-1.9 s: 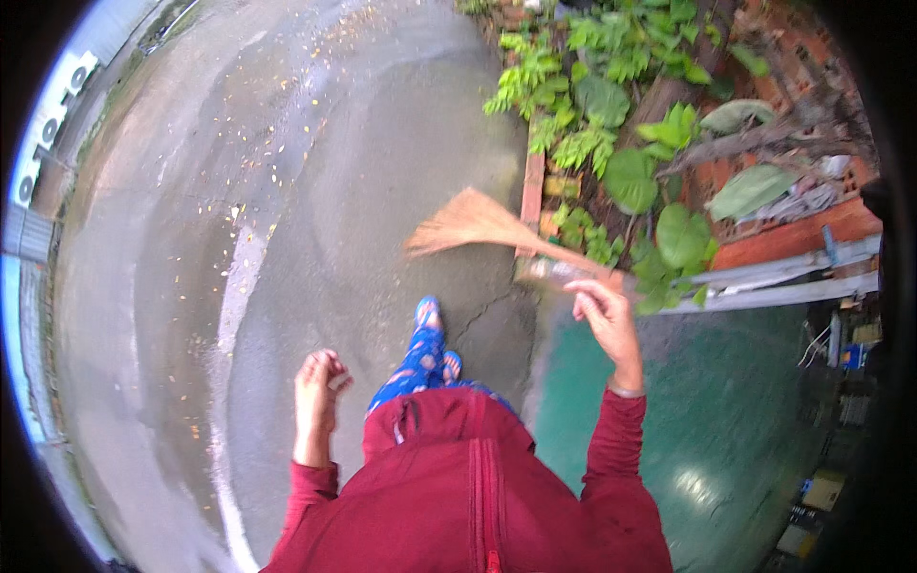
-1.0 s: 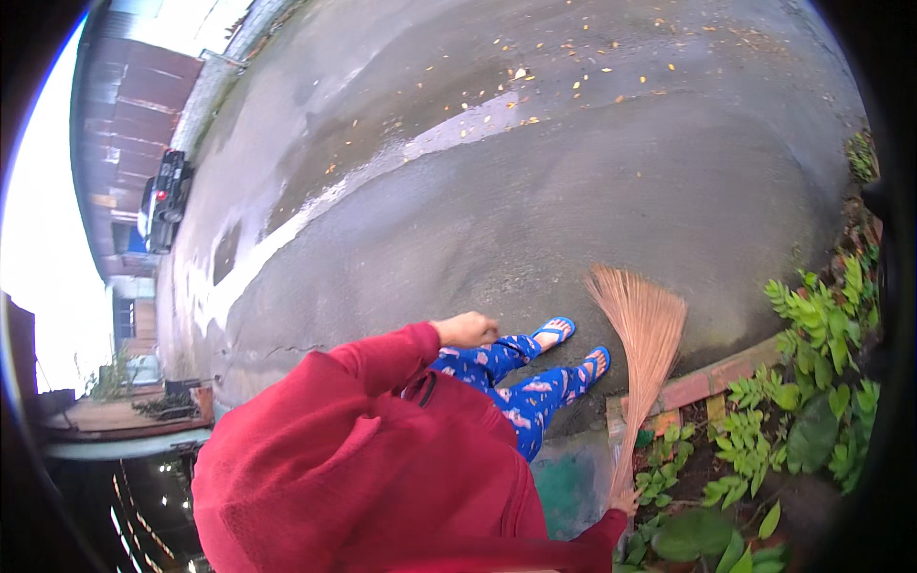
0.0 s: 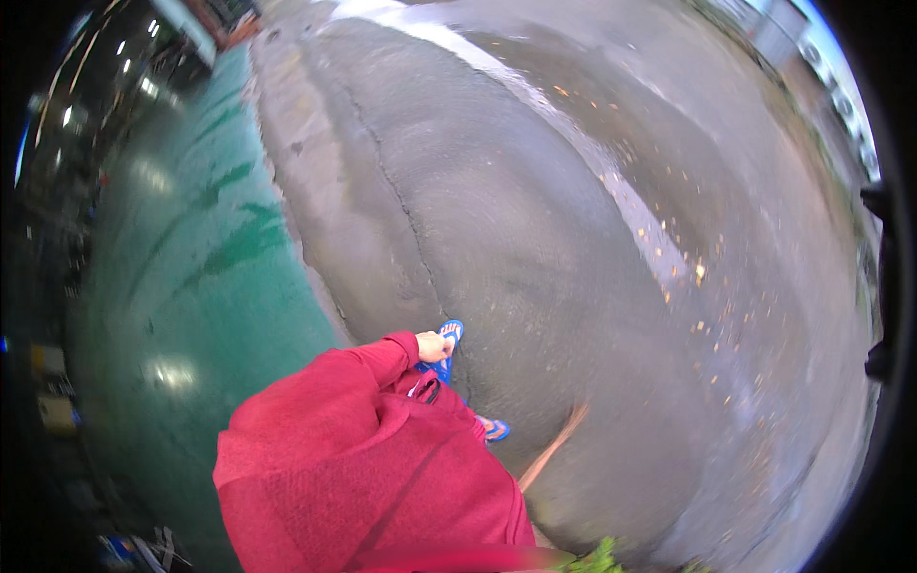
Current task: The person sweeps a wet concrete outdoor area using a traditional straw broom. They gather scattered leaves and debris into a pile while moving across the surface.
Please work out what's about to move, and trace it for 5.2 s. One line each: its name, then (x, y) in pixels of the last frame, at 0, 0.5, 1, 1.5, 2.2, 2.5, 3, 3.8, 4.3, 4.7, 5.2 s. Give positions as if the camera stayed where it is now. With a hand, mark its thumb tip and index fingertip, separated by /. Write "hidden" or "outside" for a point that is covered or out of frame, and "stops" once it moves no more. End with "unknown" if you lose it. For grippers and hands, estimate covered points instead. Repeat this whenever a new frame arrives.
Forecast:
straw broom: (552, 448) (539, 261) (416, 58) (320, 107) (379, 21) (386, 10) (380, 6) (428, 4) (485, 16) (464, 10) (504, 12)
left hand: (442, 359)/(447, 356) (473, 254)/(487, 277) (440, 100)/(435, 106) (337, 111)/(338, 115) (377, 27)/(382, 29) (383, 14)/(390, 16) (386, 9)/(382, 11) (423, 3)/(420, 9) (482, 23)/(482, 28) (453, 12)/(451, 14) (494, 19)/(497, 23)
right hand: (504, 503)/(510, 502) (516, 366)/(516, 368) (408, 126)/(409, 131) (479, 66)/(488, 66) (481, 83)/(483, 89) (479, 49)/(481, 55) (488, 16)/(494, 23) outside/(432, 2) (466, 12)/(466, 14) (433, 3)/(433, 4) (478, 12)/(473, 14)

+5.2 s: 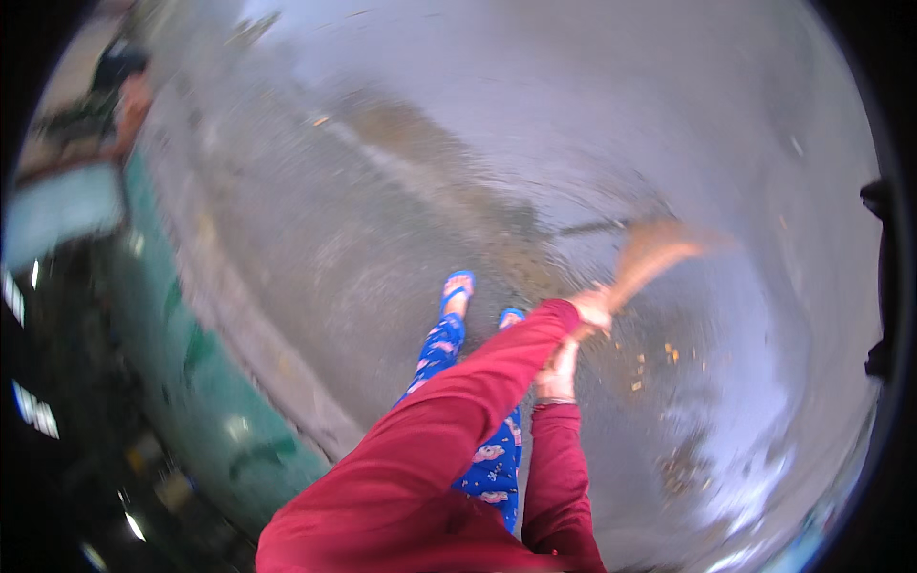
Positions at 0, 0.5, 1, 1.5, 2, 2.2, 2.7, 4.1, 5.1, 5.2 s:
straw broom: (636, 272) (309, 259) (364, 103) (294, 94) (295, 66) (291, 52) (271, 67) outside (262, 5) (244, 25)
left hand: (603, 324)/(605, 291) (376, 308)/(363, 308) (406, 153)/(407, 159) (354, 99)/(349, 122) (341, 62)/(339, 85) (324, 69)/(319, 86) (300, 80)/(301, 94) (407, 1)/(405, 8) (270, 24)/(278, 29) (252, 39)/(256, 46)
right hand: (563, 333)/(548, 327) (369, 361)/(372, 360) (349, 174)/(348, 176) (319, 106)/(322, 103) (325, 80)/(326, 78) (308, 100)/(309, 100) (284, 106)/(285, 106) (382, 21)/(382, 22) (256, 48)/(256, 48) (241, 68)/(240, 67)

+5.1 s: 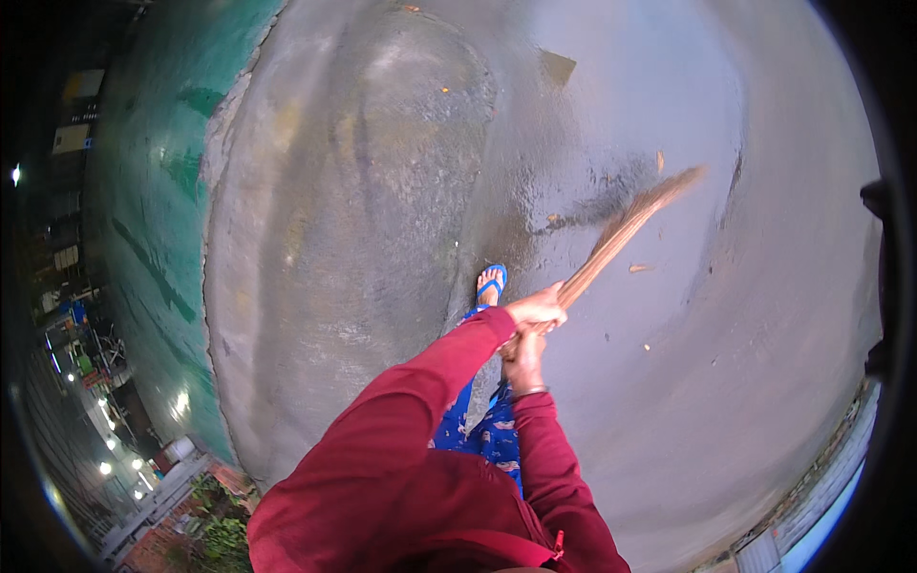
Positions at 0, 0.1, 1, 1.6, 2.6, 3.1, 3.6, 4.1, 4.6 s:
straw broom: (612, 246) (576, 221) (559, 125) (416, 51) outside outside outside outside outside
left hand: (560, 321)/(563, 282) (532, 314)/(532, 272) (541, 246)/(524, 200) (478, 94)/(460, 98) (408, 20)/(400, 23) outside outside outside outside
right hand: (516, 324)/(516, 326) (480, 328)/(481, 330) (495, 279)/(497, 287) (477, 89)/(483, 89) (365, 17)/(365, 17) outside outside outside outside

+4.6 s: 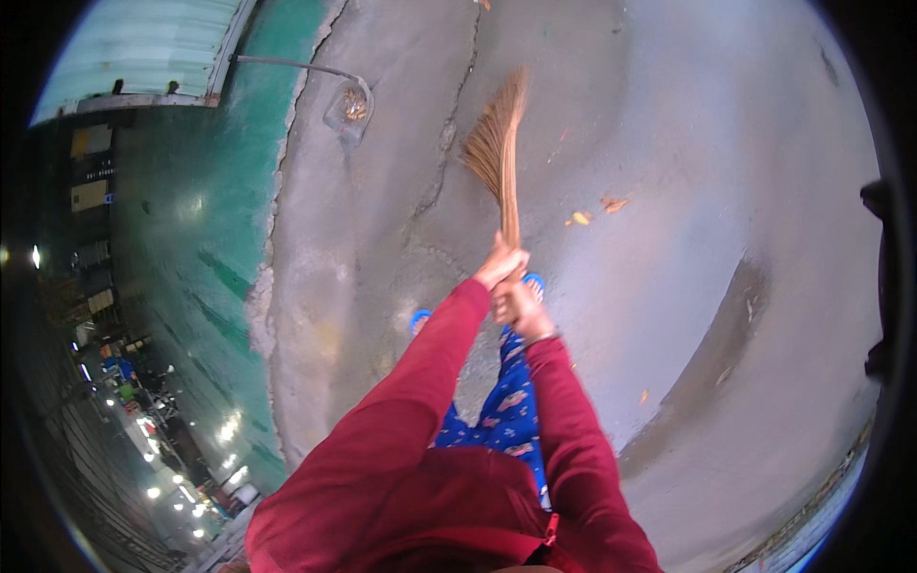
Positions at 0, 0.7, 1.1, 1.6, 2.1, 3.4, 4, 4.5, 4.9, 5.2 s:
straw broom: (504, 172) (643, 366) (527, 231) (609, 323) (568, 224) outside (692, 56) outside outside outside
left hand: (518, 261)/(504, 231) (579, 403)/(589, 363) (511, 334)/(498, 291) (516, 353)/(542, 317) (515, 302)/(523, 267) (573, 39)/(544, 30) (675, 97)/(676, 103) outside outside outside
right hand: (489, 290)/(495, 293) (555, 397)/(555, 404) (471, 362)/(473, 365) (477, 330)/(473, 321) (477, 282)/(478, 288) (547, 48)/(548, 50) (648, 50)/(645, 48) outside outside outside

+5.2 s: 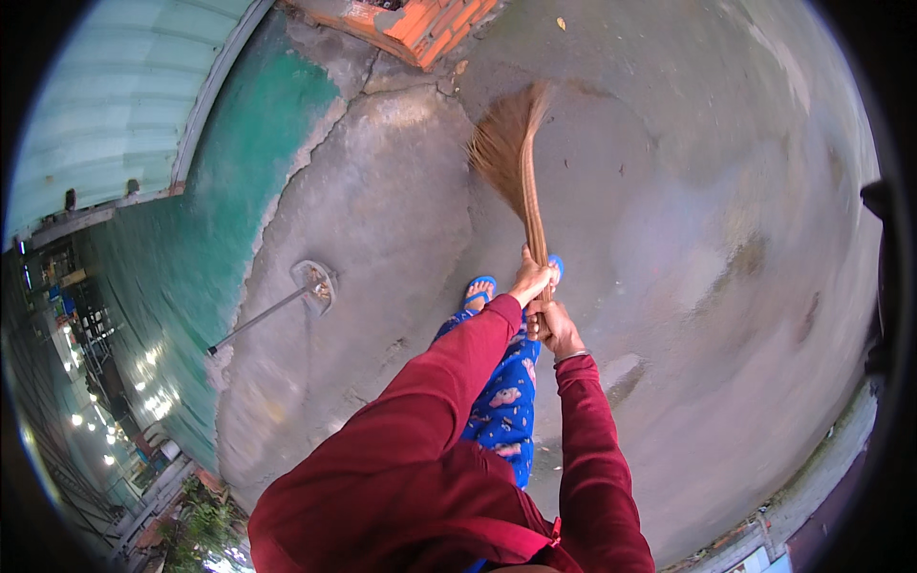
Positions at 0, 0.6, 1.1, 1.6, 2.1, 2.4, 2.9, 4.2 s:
straw broom: (526, 193) (632, 228) (523, 96) (509, 88) (514, 82) (519, 76) (599, 109) (715, 203)
left hand: (548, 276)/(523, 243) (620, 323)/(603, 284) (551, 172)/(514, 145) (516, 182)/(484, 151) (502, 172)/(478, 142) (513, 161)/(487, 131) (591, 194)/(571, 159) (658, 214)/(667, 193)
right hand: (525, 309)/(529, 315) (606, 328)/(602, 337) (542, 206)/(549, 209) (477, 210)/(482, 212) (455, 200)/(456, 203) (481, 173)/(484, 177) (578, 198)/(580, 201) (630, 181)/(632, 181)

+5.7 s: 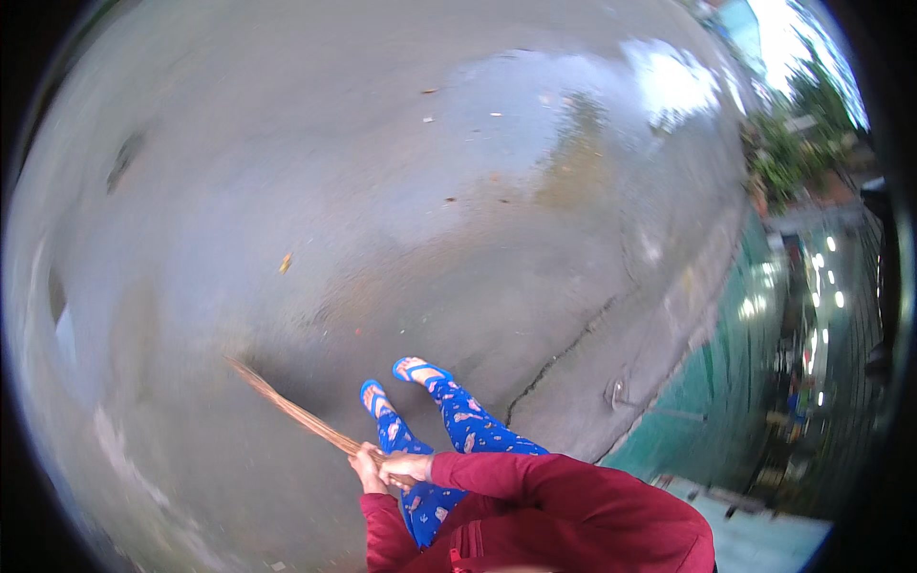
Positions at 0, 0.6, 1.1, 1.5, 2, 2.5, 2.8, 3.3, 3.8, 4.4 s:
straw broom: (308, 420) (369, 305) (297, 388) (449, 190) (381, 299) (514, 196) (538, 203) (353, 156) (478, 100) (411, 96)
left hand: (375, 443)/(371, 443) (424, 407)/(395, 380) (357, 405)/(355, 410) (478, 257)/(447, 243) (446, 350)/(440, 351) (550, 262)/(528, 251) (562, 263)/(541, 255) (408, 205)/(394, 205) (501, 149)/(477, 148) (450, 145)/(442, 147)
right hand: (389, 475)/(395, 476) (417, 454)/(417, 456) (364, 430)/(371, 428) (461, 296)/(463, 299) (466, 371)/(473, 370) (544, 288)/(544, 294) (554, 275)/(558, 277) (424, 218)/(428, 221) (493, 142)/(497, 143) (464, 132)/(471, 134)

